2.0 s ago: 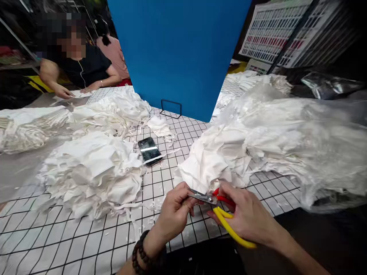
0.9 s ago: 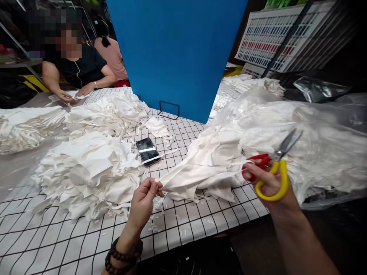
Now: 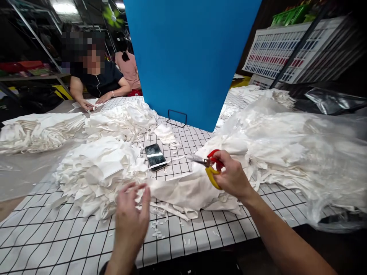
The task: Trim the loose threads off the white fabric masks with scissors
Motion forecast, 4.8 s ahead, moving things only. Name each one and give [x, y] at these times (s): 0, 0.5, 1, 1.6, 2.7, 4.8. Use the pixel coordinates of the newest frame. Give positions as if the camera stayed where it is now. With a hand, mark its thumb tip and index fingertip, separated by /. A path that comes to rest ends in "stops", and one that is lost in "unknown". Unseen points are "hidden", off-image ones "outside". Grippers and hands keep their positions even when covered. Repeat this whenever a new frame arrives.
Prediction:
red and yellow scissors: [210, 166] [202, 239] [226, 222] [203, 200] [217, 217] [216, 173]
white fabric mask: [185, 191] [180, 194] [175, 194] [171, 192] [173, 192] [174, 181]
left hand: [155, 192]/[152, 191] [201, 199]/[200, 208] [196, 201]/[197, 205] [191, 203]/[195, 210] [194, 205]/[197, 215] [160, 163]/[159, 163]
right hand: [210, 168]/[211, 163] [213, 234]/[205, 233] [217, 224]/[218, 212] [192, 200]/[201, 191] [207, 222]/[215, 210] [200, 178]/[207, 172]

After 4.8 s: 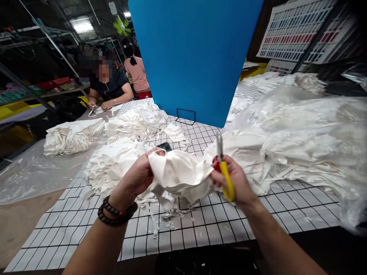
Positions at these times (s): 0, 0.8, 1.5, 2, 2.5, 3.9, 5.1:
red and yellow scissors: [224, 168] [231, 192] [215, 177] [274, 159] [260, 193] [289, 161] [228, 209]
white fabric mask: [181, 174] [161, 168] [142, 170] [136, 170] [133, 170] [129, 170] [129, 170]
white fabric mask: hidden hidden hidden hidden [227, 188] [247, 183] [200, 193]
left hand: [168, 159]/[168, 158] [128, 127]/[133, 134] [114, 148]/[120, 146] unknown
right hand: [208, 172]/[215, 167] [224, 198]/[230, 187] [206, 173]/[211, 168] [254, 163]/[267, 158] [255, 196]/[266, 193] [269, 167]/[287, 153] [220, 219]/[227, 203]

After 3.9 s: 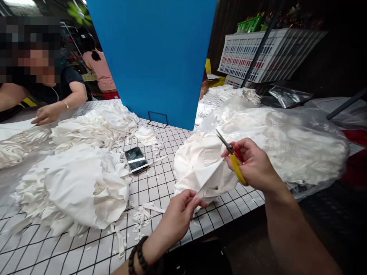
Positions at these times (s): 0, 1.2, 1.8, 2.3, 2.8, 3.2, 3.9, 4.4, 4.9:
red and yellow scissors: [233, 157] [193, 207] [187, 211] [190, 211] [195, 201] [195, 196] [191, 226] [182, 204] [183, 200]
white fabric mask: [209, 180] [168, 197] [168, 196] [168, 196] [170, 195] [158, 195] [161, 196] [154, 195] [155, 195]
left hand: [201, 197]/[205, 203] [163, 199]/[166, 207] [166, 204]/[168, 210] [167, 204]/[170, 213] [153, 194]/[156, 200] [129, 188]/[127, 188] [180, 202]/[181, 219] [169, 204]/[176, 211] [166, 213]/[169, 221]
right hand: [221, 163]/[232, 151] [186, 219]/[192, 201] [179, 220]/[189, 206] [183, 218]/[193, 208] [185, 211]/[193, 200] [186, 198]/[192, 192] [187, 221]/[190, 213] [171, 208]/[179, 196] [177, 202]/[182, 191]

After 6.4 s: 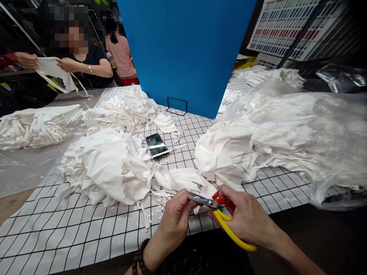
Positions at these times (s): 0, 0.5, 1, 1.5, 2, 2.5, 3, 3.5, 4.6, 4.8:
red and yellow scissors: [221, 209] [222, 209] [235, 165] [239, 140] [246, 164] [229, 175] [236, 188] [235, 203] [220, 188] [220, 199]
white fabric mask: [181, 183] [181, 182] [148, 166] [116, 164] stops
white fabric mask: hidden hidden [216, 160] [218, 155] [222, 163] [200, 163] [192, 171] [188, 175] [184, 176] [183, 176]
left hand: [196, 200]/[199, 211] [195, 198]/[198, 204] [136, 158]/[133, 151] [194, 171]/[192, 162] [205, 150]/[208, 157] [209, 134]/[208, 145] [208, 177]/[213, 193] [214, 184]/[217, 192] [188, 187]/[195, 193] [191, 189]/[196, 198]
right hand: [212, 213]/[225, 207] [214, 212]/[228, 206] [231, 165]/[237, 161] [229, 140]/[238, 141] [231, 163]/[237, 159] [213, 176]/[220, 167] [217, 186]/[217, 192] [218, 205]/[219, 206] [206, 191]/[215, 183] [213, 206]/[218, 193]

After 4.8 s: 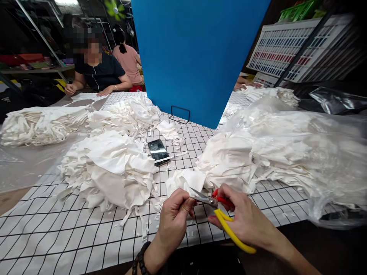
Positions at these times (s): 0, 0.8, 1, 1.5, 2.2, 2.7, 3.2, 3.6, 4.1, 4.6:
red and yellow scissors: [221, 209] [218, 212] [216, 211] [221, 200] [265, 184] [244, 156] [224, 131] [216, 192] [208, 194] [220, 208]
white fabric mask: [186, 183] [186, 184] [186, 184] [186, 188] [210, 191] [225, 196] [220, 185] [195, 194] [193, 195] [186, 191]
left hand: [194, 197]/[198, 206] [196, 203]/[200, 212] [196, 204]/[199, 215] [210, 209]/[217, 219] [179, 180]/[182, 179] [177, 161]/[177, 168] [204, 211]/[212, 226] [200, 190]/[204, 198] [193, 191]/[199, 198] [193, 196]/[197, 206]
right hand: [214, 216]/[219, 203] [208, 217]/[220, 211] [208, 218]/[220, 210] [212, 197]/[212, 202] [243, 187]/[241, 175] unknown

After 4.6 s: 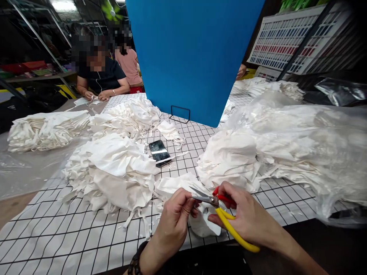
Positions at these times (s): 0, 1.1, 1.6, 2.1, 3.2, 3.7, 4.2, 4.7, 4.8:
red and yellow scissors: [222, 209] [220, 215] [218, 215] [252, 184] [264, 242] [254, 200] [229, 200] [243, 201] [243, 202]
white fabric mask: [186, 193] [186, 195] [186, 196] [189, 199] [128, 166] stops
white fabric mask: hidden hidden hidden [228, 171] [233, 164] [234, 169] [230, 174] stops
left hand: [194, 197]/[199, 207] [195, 203]/[200, 214] [194, 203]/[199, 212] [179, 202]/[182, 199] [238, 193]/[239, 194] [195, 239]/[195, 246] [222, 273]/outside [229, 210]/[232, 219] [228, 209]/[231, 218]
right hand: [213, 217]/[222, 203] [210, 214]/[225, 213] [209, 219]/[225, 214] [238, 184]/[249, 182] [243, 259]/[248, 239] [242, 193]/[250, 187] [218, 201]/[227, 198] [228, 203]/[234, 197] [229, 202]/[237, 197]

